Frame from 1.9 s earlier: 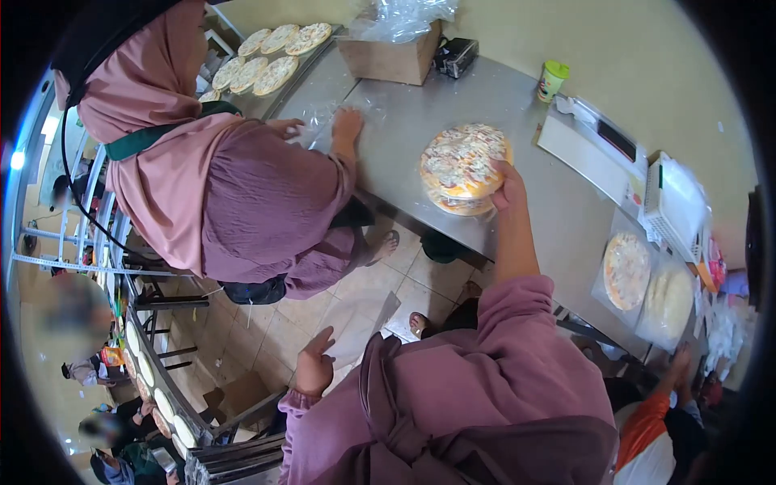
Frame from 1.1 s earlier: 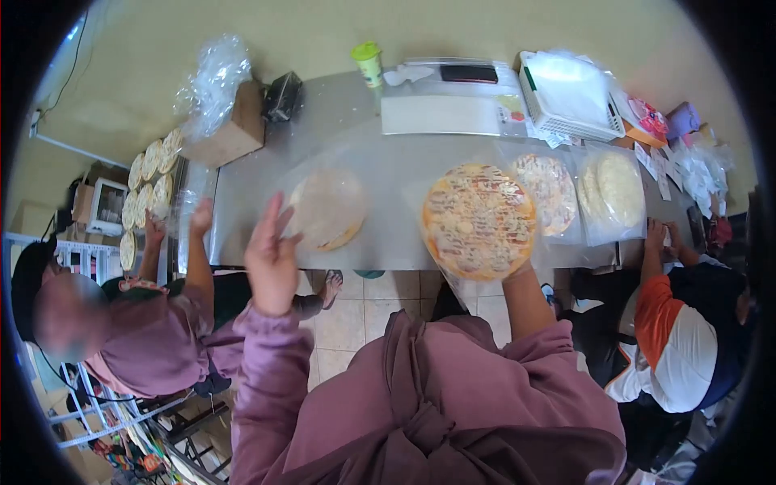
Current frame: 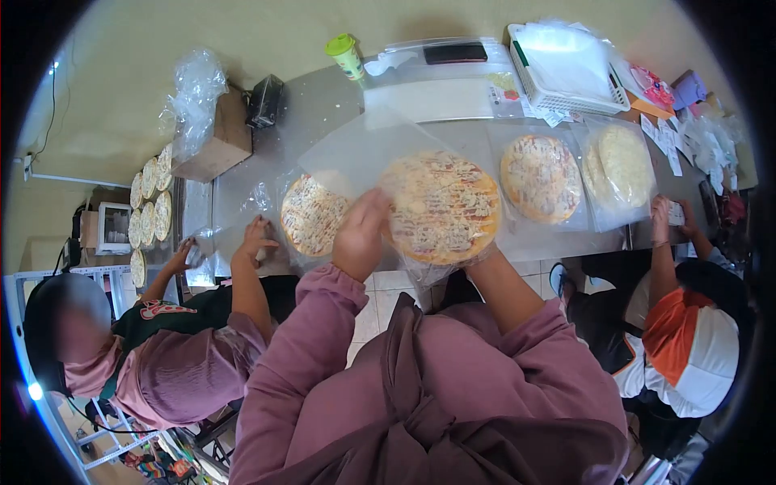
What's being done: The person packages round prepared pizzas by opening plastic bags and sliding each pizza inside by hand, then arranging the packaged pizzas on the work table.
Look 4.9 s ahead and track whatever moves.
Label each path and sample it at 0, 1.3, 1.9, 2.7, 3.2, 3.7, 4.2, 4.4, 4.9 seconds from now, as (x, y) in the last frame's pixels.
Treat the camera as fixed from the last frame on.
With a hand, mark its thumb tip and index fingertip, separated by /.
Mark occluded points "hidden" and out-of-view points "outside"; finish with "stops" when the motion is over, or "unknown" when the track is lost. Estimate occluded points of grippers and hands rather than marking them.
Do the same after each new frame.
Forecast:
film-wrapped topped pizza: hidden (414, 218) (471, 186) (541, 194) stops
clear plastic bag: (373, 170) (409, 219) (466, 186) (540, 197) stops
left hand: (376, 221)/(388, 199) (444, 265)/(443, 260) (473, 269)/(468, 264) (426, 249)/(421, 246) unknown

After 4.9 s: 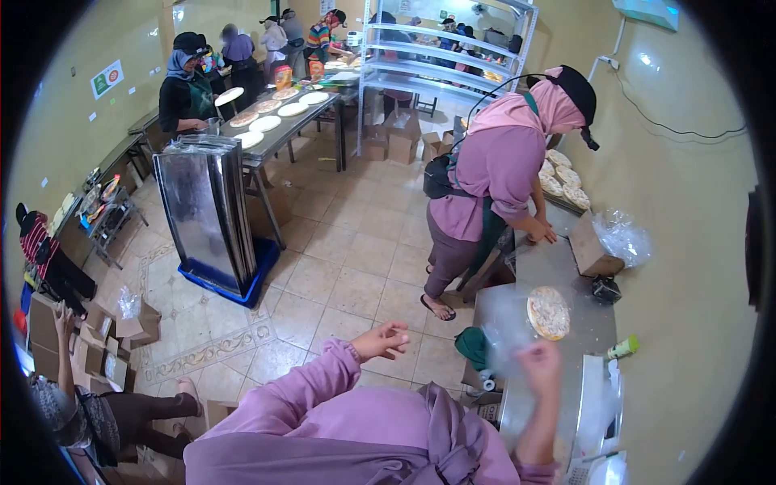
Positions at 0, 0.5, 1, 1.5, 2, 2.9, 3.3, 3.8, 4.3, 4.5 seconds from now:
clear plastic bag: (503, 339) (417, 336) (435, 341) (437, 329) (463, 309) (484, 337) (463, 321) (453, 316) (458, 323) (473, 315)
left hand: (404, 340)/(405, 338) (388, 307)/(398, 310) (422, 341)/(424, 334) (440, 288)/(438, 280) (443, 293)/(445, 291) (459, 339)/(470, 325) (436, 331)/(446, 313) (432, 325)/(436, 308) (436, 335)/(443, 314) (439, 324)/(452, 303)
right hand: (527, 357)/(532, 357) (447, 361)/(456, 361) (430, 346)/(435, 317) (452, 328)/(458, 327) (470, 291)/(476, 300) (503, 347)/(504, 344) (523, 315)/(523, 312) (510, 263)/(510, 256) (526, 278)/(529, 266) (569, 321)/(565, 313)

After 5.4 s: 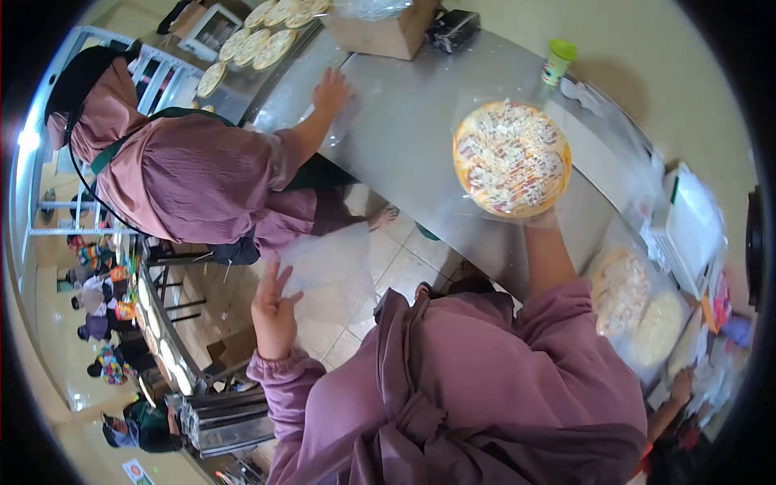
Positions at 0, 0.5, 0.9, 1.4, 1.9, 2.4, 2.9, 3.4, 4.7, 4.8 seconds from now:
film-wrapped topped pizza: (512, 159) (543, 292) (499, 331) (500, 289) (510, 268) (507, 250) (472, 268) (629, 313) (624, 302) (624, 302)
clear plastic bag: (327, 279) (431, 196) (498, 215) (489, 223) (495, 223) (498, 224) (472, 257) (623, 309) (618, 298) (618, 298)
left hand: (287, 304)/(276, 258) (398, 188)/(406, 143) (477, 215)/(504, 189) (452, 246)/(492, 244) (453, 261)/(449, 255) (463, 280)/(457, 277) (455, 339)/(457, 334) (544, 359)/(557, 349) (518, 311)/(517, 287) (512, 314)/(510, 291)
right hand: (558, 156)/(522, 133) (583, 287)/(565, 261) (540, 320)/(522, 301) (528, 284)/(516, 263) (551, 273)/(535, 244) (551, 253)/(532, 225) (495, 278)/(486, 262) (614, 344)/(616, 321) (670, 229)/(677, 221) (674, 224)/(679, 216)

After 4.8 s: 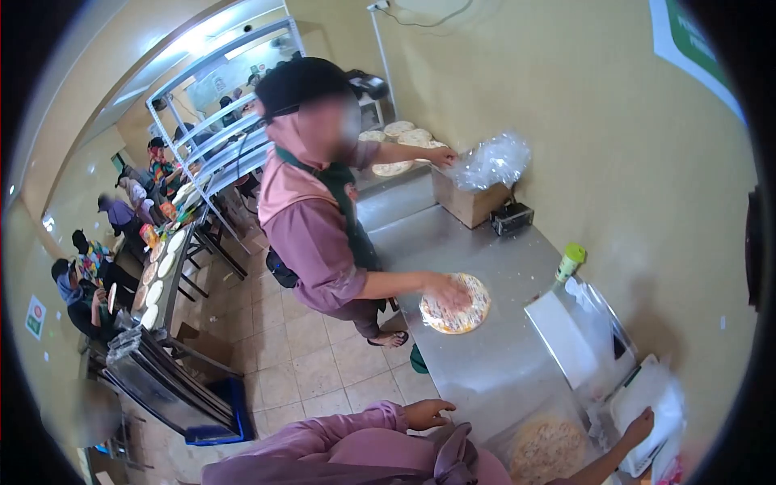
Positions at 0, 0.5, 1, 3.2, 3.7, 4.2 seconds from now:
clear plastic bag: hidden (341, 418) (283, 394) (367, 341) (355, 316) (356, 311)
left hand: (447, 423)/(454, 408) (354, 382)/(357, 343) (252, 402)/(270, 406) (321, 361)/(325, 364) (332, 338)/(341, 326) (333, 327)/(345, 320)
right hand: (631, 410)/(638, 404) (380, 417)/(387, 419) (317, 401)/(322, 404) (455, 304)/(461, 292) (467, 337)/(477, 335) (473, 301)/(483, 301)

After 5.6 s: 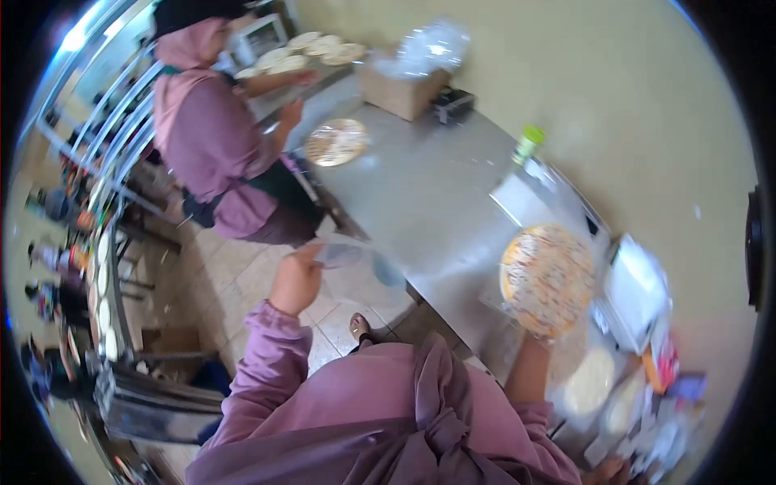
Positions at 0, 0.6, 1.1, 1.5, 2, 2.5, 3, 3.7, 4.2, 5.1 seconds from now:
film-wrapped topped pizza: (547, 280) (521, 325) (475, 318) (486, 297) (486, 300) (482, 310) (474, 307) (471, 303) (472, 304) (494, 280)
clear plastic bag: (361, 272) (491, 265) (501, 265) (491, 244) (491, 251) (487, 265) (484, 263) (488, 261) (485, 269) (499, 276)
left hand: (316, 269)/(325, 246) (462, 224)/(483, 203) (456, 241)/(483, 231) (456, 254)/(476, 252) (456, 263)/(466, 261) (456, 280)/(477, 278) (461, 275)/(476, 270) (461, 271)/(477, 268) (452, 256)/(458, 251) (465, 308)/(457, 305)
right hand: (568, 290)/(551, 273) (554, 328)/(536, 313) (514, 308)/(493, 293) (519, 294)/(504, 274) (521, 296)/(507, 277) (513, 303)/(500, 283) (507, 303)/(494, 283) (500, 301)/(488, 283) (501, 304)/(489, 286) (528, 291)/(516, 269)

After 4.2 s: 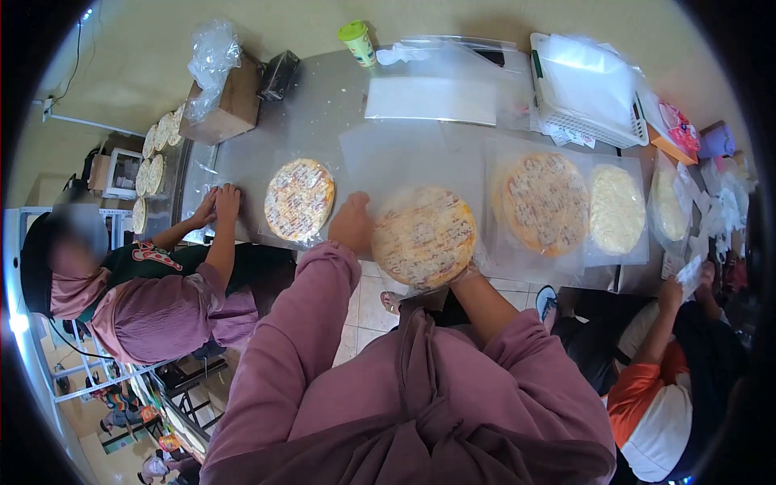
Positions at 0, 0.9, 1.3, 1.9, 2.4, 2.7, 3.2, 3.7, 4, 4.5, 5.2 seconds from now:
film-wrapped topped pizza: (423, 236) (414, 207) (409, 218) (557, 196) stops
clear plastic bag: (410, 194) (418, 198) (412, 214) (553, 196) (549, 203) stops
clear plastic bag: hidden hidden hidden hidden hidden hidden (593, 77) (310, 304) (277, 305) (254, 287) (262, 320)
left hand: (367, 213)/(368, 204) (405, 258)/(397, 261) (421, 286)/(413, 284) (511, 269)/(507, 267) (503, 252)/(497, 244) (479, 266)/(465, 256) (366, 342)/(361, 337) (313, 302)/(292, 266) (264, 333)/(277, 308) (240, 311)/(244, 313) (256, 340)/(252, 330)
right hand: (451, 214)/(425, 207) (459, 188)/(429, 176) (432, 223)/(425, 212) (574, 231)/(564, 206) (553, 295)/(541, 293) (603, 135)/(599, 122) (577, 98)/(584, 99) (344, 274)/(358, 278) (316, 270)/(325, 281) (339, 235)/(335, 216) (285, 294)/(281, 289)

